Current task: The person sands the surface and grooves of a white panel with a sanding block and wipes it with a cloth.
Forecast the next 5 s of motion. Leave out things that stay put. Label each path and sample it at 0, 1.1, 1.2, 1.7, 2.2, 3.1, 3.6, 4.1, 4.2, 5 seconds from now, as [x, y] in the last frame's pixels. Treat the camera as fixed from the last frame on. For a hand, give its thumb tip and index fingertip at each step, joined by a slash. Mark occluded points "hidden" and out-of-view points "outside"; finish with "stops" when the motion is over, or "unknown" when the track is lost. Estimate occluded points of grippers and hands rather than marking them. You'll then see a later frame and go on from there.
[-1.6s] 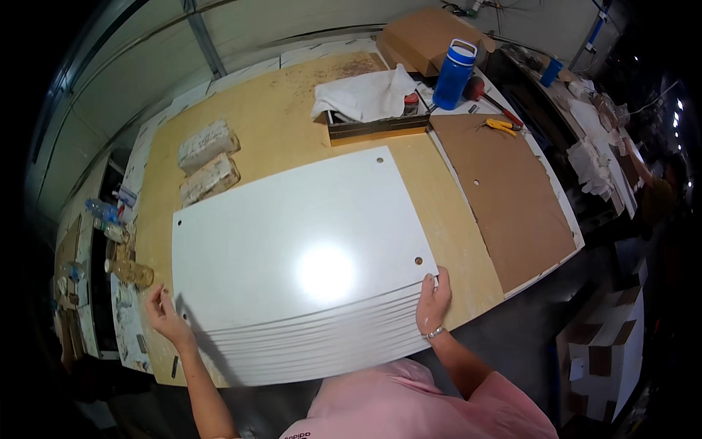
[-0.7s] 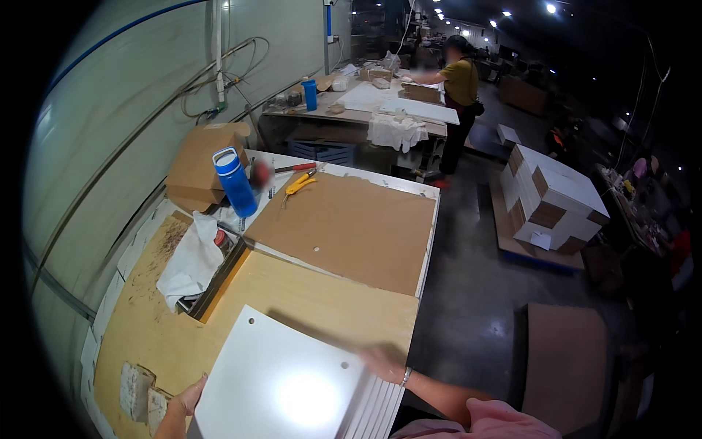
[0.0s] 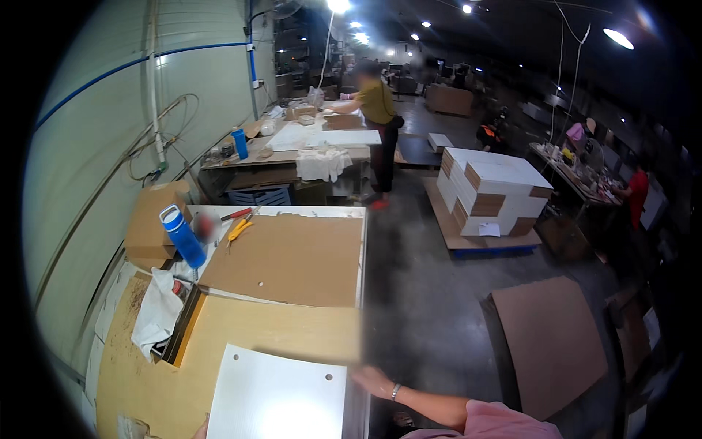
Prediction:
stack of white panels: [283, 406] [320, 419] [320, 424] [323, 435] [299, 425] [223, 426] outside outside outside outside
left hand: [205, 400]/[218, 406] outside outside [245, 431]/outside [253, 424]/[256, 425] outside unknown
right hand: [350, 371]/[354, 379] [377, 408]/[370, 421] [373, 419]/[369, 431] outside [321, 430]/outside [257, 302]/[246, 292] [259, 293]/[236, 297] [271, 282]/[239, 289] [268, 286]/[236, 292] [296, 290]/[279, 303]

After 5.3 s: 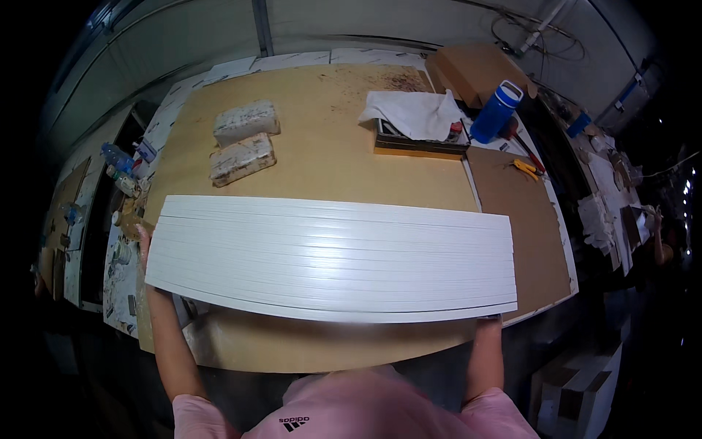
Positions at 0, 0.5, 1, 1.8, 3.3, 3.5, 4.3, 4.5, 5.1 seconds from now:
stack of white panels: [329, 258] [347, 260] [336, 282] [340, 256] [340, 319] [340, 319] [338, 315] [340, 314] [340, 328]
left hand: [138, 225]/[171, 215] [145, 229]/[167, 222] [162, 249]/[181, 245] [183, 255]/[199, 256] [225, 308]/[236, 312] [226, 312]/[237, 316] [212, 344]/[223, 338] [211, 341]/[222, 334] [199, 368]/[204, 349]
right hand: [509, 263]/[488, 248] [495, 262]/[477, 255] [474, 265]/[462, 265] [471, 264]/[463, 272] [444, 300]/[457, 305] [457, 305]/[470, 309] [473, 311]/[453, 315] [476, 306]/[456, 308] [499, 328]/[479, 311]

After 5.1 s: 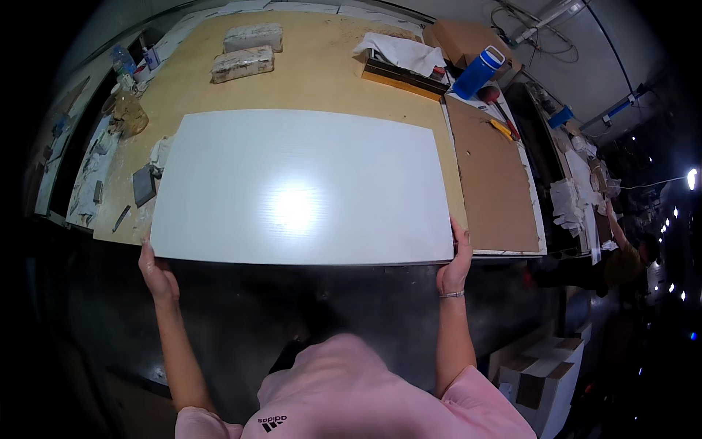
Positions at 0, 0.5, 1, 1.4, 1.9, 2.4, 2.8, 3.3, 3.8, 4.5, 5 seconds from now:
stack of white panels: [302, 189] [301, 181] [297, 172] [303, 165] [307, 159] [301, 167] [305, 164] [312, 163] [312, 158] [303, 153] [303, 154]
left hand: [143, 242]/[155, 225] [155, 209]/[163, 212] [148, 224]/[157, 215] [163, 224]/[169, 218] [172, 222]/[178, 220] [169, 211]/[177, 222] [175, 209]/[180, 217] [168, 196]/[171, 196] [171, 153]/[176, 168] [177, 164]/[181, 177] [177, 181]/[183, 189]
right hand: [468, 229]/[447, 214] [456, 218]/[446, 222] [450, 226]/[437, 236] [449, 227]/[438, 239] [444, 233]/[431, 247] [436, 237]/[428, 248] [433, 227]/[426, 233] [443, 218]/[435, 218] [441, 178]/[439, 189] [442, 189]/[434, 198] [435, 204]/[430, 216]

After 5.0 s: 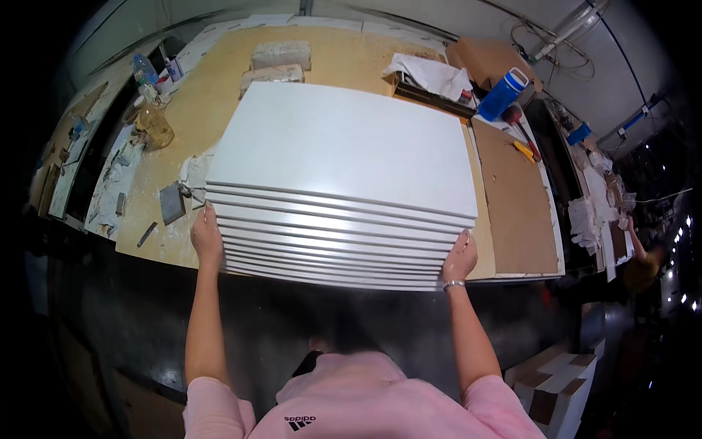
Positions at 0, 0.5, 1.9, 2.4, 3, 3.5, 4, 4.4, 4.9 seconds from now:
gray sanding block: [171, 203] [171, 203] [171, 203] [171, 203] [171, 203] [169, 212] [155, 234] [216, 177] [211, 172]
small crumpled white cloth: [195, 173] [195, 173] [195, 173] [195, 173] [195, 173] [195, 173] [201, 166] [382, 95] [397, 123]
left hand: [208, 203]/[213, 209] [208, 207]/[214, 216] [210, 216]/[212, 221] [200, 231]/[205, 236] [202, 241]/[208, 244] [181, 221]/[165, 207] [153, 244]/[155, 230] [227, 194]/[208, 167] [236, 188]/[212, 171]
right hand: [463, 231]/[457, 242] [461, 236]/[453, 247] [446, 240]/[451, 244] [416, 267]/[460, 249] [470, 228]/[473, 211] [240, 188]/[227, 173] [188, 192]/[189, 185] [379, 111]/[377, 91] [393, 140]/[398, 118]

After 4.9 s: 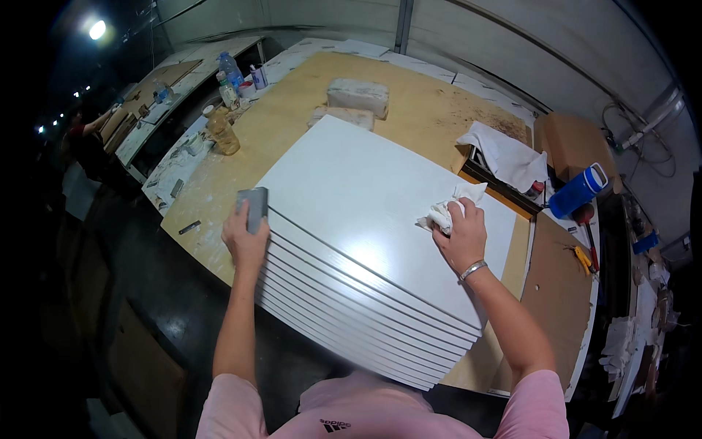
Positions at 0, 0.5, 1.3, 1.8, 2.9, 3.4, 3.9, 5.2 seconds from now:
gray sanding block: [252, 210] [228, 202] [242, 223] [251, 223] [424, 304] [379, 306] [328, 274] [279, 262]
small crumpled white cloth: [448, 212] [455, 212] [464, 219] [463, 219] [443, 209] [446, 209] [453, 212] [454, 209]
left hand: [273, 228]/[256, 207] [239, 210]/[226, 196] [268, 204]/[265, 199] [247, 213]/[240, 204] [445, 339]/[443, 315] [396, 328]/[384, 307] [335, 291]/[322, 264] [296, 279]/[279, 259]
right hand: [437, 230]/[449, 208] [445, 232]/[455, 209] [456, 240]/[462, 217] [454, 239]/[461, 217] [434, 233]/[442, 214] [438, 232]/[444, 213] [447, 235]/[454, 215] [449, 231]/[455, 210]

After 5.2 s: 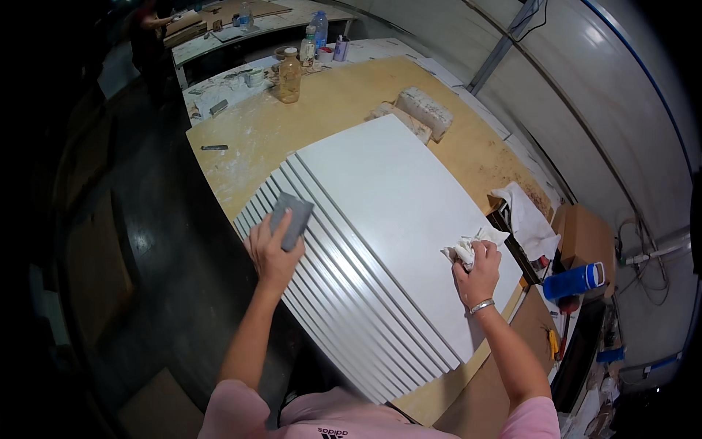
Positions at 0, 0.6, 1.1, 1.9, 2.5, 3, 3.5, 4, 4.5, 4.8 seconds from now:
gray sanding block: [290, 221] [339, 280] [419, 388] [384, 343] [312, 237] [356, 358] [336, 327] [391, 406] [356, 362] [261, 268]
left hand: [298, 244]/[292, 216] [341, 301]/[334, 272] [407, 401]/[415, 384] [373, 358]/[376, 333] [293, 242]/[286, 212] [349, 376]/[357, 359] [340, 346]/[332, 325] [377, 411]/[382, 397] [359, 377]/[356, 357] [274, 280]/[261, 258]

